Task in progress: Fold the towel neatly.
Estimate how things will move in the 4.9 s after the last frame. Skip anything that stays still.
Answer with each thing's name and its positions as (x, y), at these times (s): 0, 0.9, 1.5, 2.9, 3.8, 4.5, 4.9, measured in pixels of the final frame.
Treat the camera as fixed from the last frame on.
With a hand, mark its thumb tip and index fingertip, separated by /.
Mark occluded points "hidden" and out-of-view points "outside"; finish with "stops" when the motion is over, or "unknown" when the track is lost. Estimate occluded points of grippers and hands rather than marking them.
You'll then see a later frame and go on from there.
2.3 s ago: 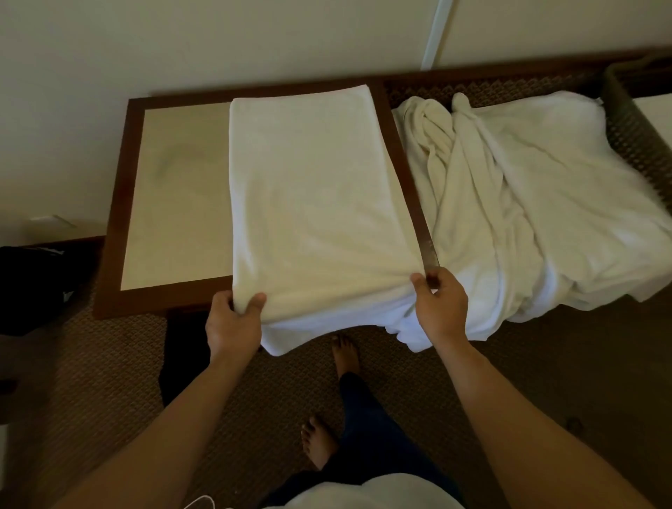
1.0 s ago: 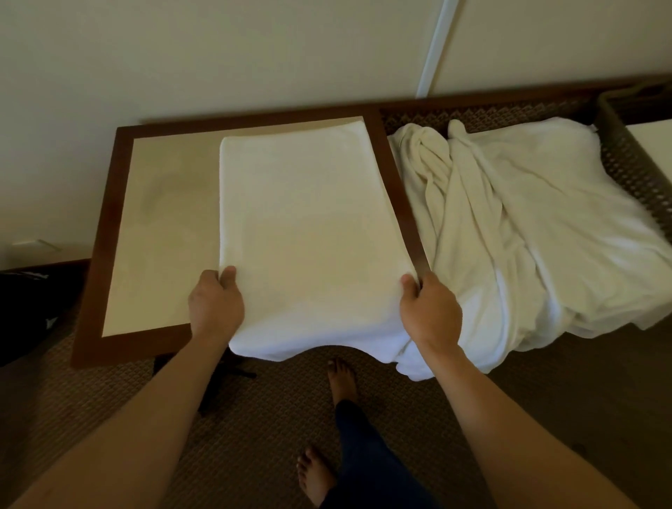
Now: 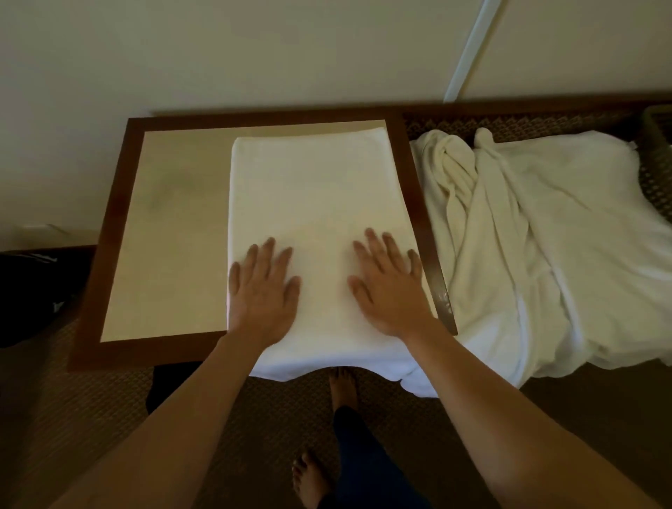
white towel with gold hotel lettering: (320, 252) (324, 261) (316, 257) (318, 274) (320, 266) (321, 273) (319, 315)
left hand: (292, 275)/(284, 247) (276, 171)/(255, 148) (269, 107)/(258, 106) (223, 360)/(244, 352) (233, 360)/(231, 361) (252, 403)/(250, 398) (226, 442)/(225, 424)
right hand: (355, 276)/(360, 242) (351, 158)/(368, 135) (338, 97)/(350, 107) (417, 344)/(416, 353) (425, 342)/(426, 347) (422, 388)/(417, 369) (442, 414)/(442, 407)

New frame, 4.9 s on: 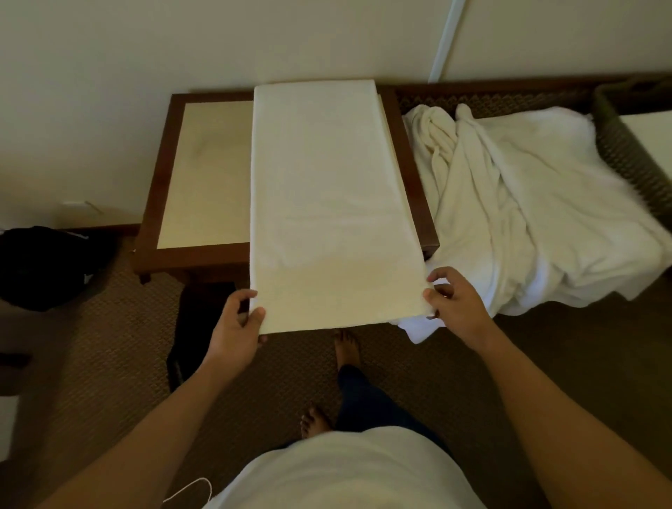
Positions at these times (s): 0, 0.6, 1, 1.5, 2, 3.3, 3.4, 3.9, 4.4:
white towel with gold hotel lettering: (331, 210) (325, 170) (322, 153) (322, 149) (324, 153) (323, 139) (322, 143) (321, 143) (317, 149)
left hand: (260, 306)/(258, 296) (242, 218)/(247, 226) (248, 153)/(250, 159) (258, 151)/(256, 150) (262, 149)/(256, 145) (312, 163)/(309, 148) (313, 173)/(312, 161) (277, 222)/(275, 199) (245, 211)/(249, 193)
right hand: (426, 291)/(426, 283) (422, 210)/(420, 203) (388, 133)/(387, 142) (383, 134)/(390, 137) (374, 151)/(386, 146) (333, 160)/(333, 144) (337, 170)/(335, 153) (383, 214)/(381, 182) (387, 201)/(382, 187)

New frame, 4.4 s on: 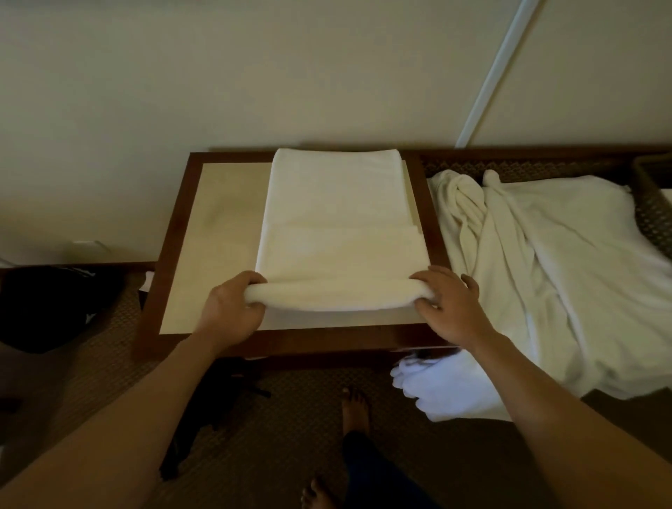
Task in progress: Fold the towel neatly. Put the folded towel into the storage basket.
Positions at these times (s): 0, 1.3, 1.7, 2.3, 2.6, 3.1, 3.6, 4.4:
white towel with gold hotel lettering: (339, 233) (342, 232) (319, 228) (300, 222) (302, 233) (302, 232) (302, 232) (298, 228)
left hand: (258, 303)/(263, 282) (290, 168)/(277, 167) (328, 233)/(320, 216) (272, 232)/(246, 218) (268, 242)/(245, 225) (263, 257)/(245, 234) (281, 190)/(277, 173) (273, 222)/(254, 218)
right hand: (415, 299)/(410, 280) (399, 180)/(411, 187) (386, 201)/(401, 221) (338, 227)/(356, 241) (341, 246)/(357, 259) (335, 257)/(356, 233) (339, 184)/(352, 171) (315, 218)/(333, 232)

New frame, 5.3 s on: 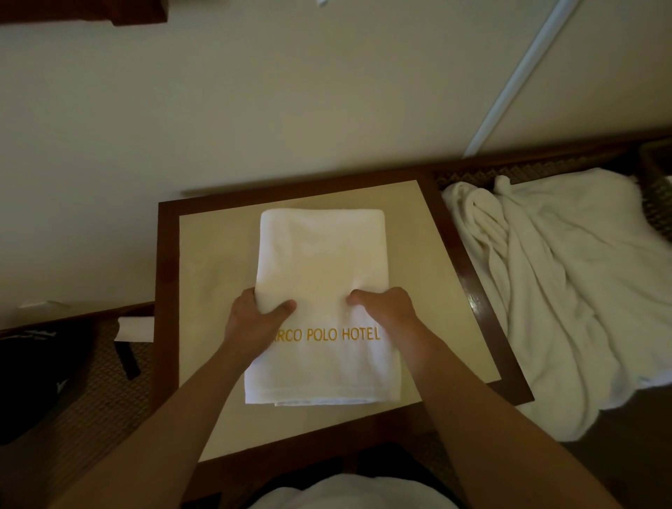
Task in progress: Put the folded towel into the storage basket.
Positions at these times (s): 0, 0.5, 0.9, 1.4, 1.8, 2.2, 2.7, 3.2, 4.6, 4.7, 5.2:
white towel with gold hotel lettering: (322, 304) (365, 333) (454, 375) (493, 411) outside outside outside outside outside stops
left hand: (297, 299)/(268, 292) (338, 323)/(311, 306) (436, 352)/(411, 323) (479, 383)/(456, 349) outside/(661, 444) outside outside outside outside outside outside
right hand: (349, 300)/(362, 305) (396, 340)/(402, 343) (486, 405)/(485, 403) (543, 433)/(536, 425) outside outside outside outside outside outside outside

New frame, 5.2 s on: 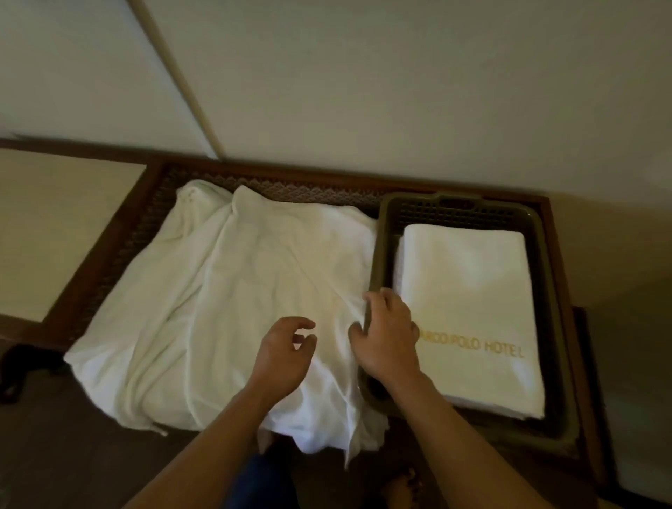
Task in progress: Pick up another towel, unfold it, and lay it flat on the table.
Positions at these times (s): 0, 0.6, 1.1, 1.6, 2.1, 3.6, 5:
white towel: (289, 294) (293, 287) (290, 291) (213, 349) (125, 452) outside outside
left hand: (312, 333)/(315, 322) (236, 204)/(233, 189) (225, 207)/(229, 203) (138, 356)/(145, 341) outside/(35, 477) outside outside
right hand: (353, 323)/(362, 294) (260, 271)/(276, 254) (262, 280)/(280, 264) (220, 352)/(227, 341) outside outside outside

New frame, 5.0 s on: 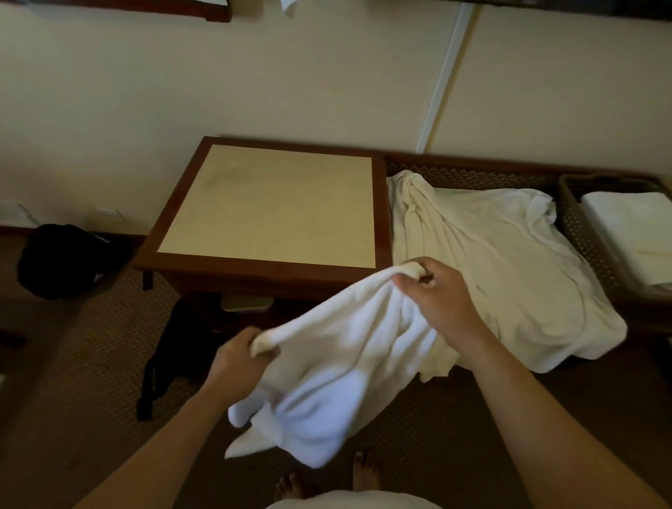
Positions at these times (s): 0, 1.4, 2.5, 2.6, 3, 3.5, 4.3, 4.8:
white towel: (336, 362) (311, 376) (333, 389) (335, 384) (324, 399) (324, 391) (332, 395) (361, 379)
left hand: (280, 347)/(275, 339) (286, 294)/(292, 283) (322, 327)/(324, 325) (314, 323)/(313, 324) (353, 358)/(362, 360) (332, 328)/(339, 331) (341, 339)/(342, 341) (355, 339)/(363, 324)
right hand: (393, 281)/(396, 268) (338, 351)/(324, 348) (344, 330)/(337, 318) (356, 323)/(353, 305) (357, 334)/(363, 312) (348, 332)/(349, 317) (349, 332)/(352, 313) (372, 311)/(362, 293)

